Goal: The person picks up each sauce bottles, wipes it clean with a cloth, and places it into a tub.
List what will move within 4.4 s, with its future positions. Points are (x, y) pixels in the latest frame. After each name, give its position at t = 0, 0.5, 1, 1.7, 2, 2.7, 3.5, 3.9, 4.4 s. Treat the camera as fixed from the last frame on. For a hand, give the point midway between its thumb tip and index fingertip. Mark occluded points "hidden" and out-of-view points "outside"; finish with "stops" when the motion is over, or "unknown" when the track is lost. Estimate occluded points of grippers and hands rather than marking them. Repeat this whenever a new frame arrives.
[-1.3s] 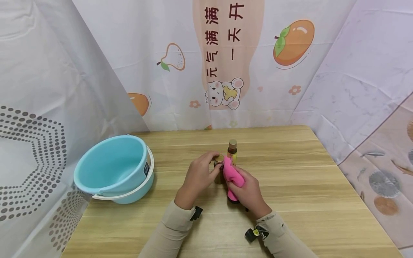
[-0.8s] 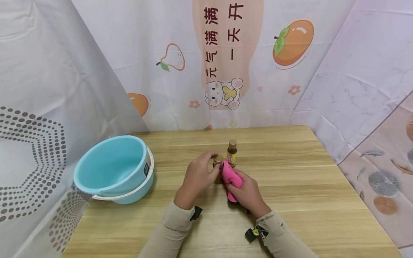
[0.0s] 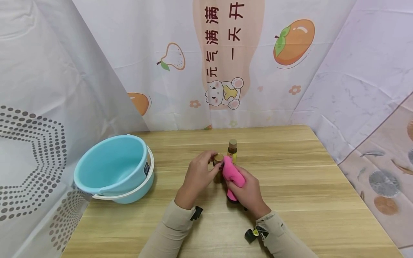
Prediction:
brown sauce bottle with gold cap: (219, 171) (219, 170) (219, 170) (219, 170) (218, 170) (219, 171) (219, 171) (218, 171) (209, 170)
left hand: (218, 160) (219, 160) (218, 160) (218, 160) (218, 160) (219, 160) (220, 161) (219, 160) (208, 157)

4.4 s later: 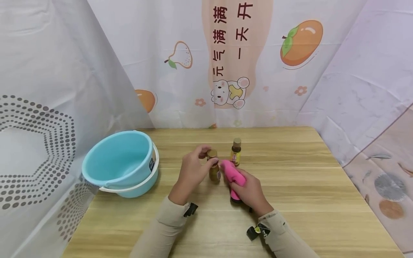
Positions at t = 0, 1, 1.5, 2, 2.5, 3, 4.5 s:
pink cloth: (234, 176) (234, 175) (234, 175) (234, 176) (234, 176) (234, 176) (247, 173)
brown sauce bottle with gold cap: (214, 168) (160, 138) (132, 134) (132, 148) (133, 156) stops
left hand: (213, 155) (152, 117) (125, 106) (128, 122) (130, 136) (129, 140) (131, 133)
right hand: (230, 177) (230, 177) (230, 177) (230, 176) (229, 177) (230, 177) (245, 175)

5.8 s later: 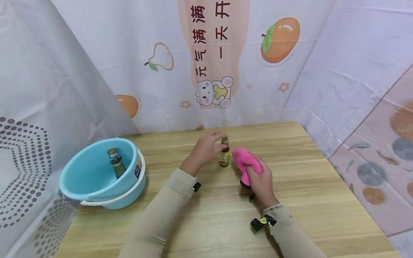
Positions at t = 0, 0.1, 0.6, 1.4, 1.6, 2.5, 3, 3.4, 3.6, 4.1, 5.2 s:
pink cloth: (246, 163) (245, 161) (240, 159) (228, 170) stops
small sauce bottle with yellow label: (224, 153) (224, 153) (220, 160) (215, 167) stops
left hand: (226, 142) (227, 143) (221, 149) (216, 156) stops
right hand: (247, 160) (246, 159) (240, 157) (224, 166) stops

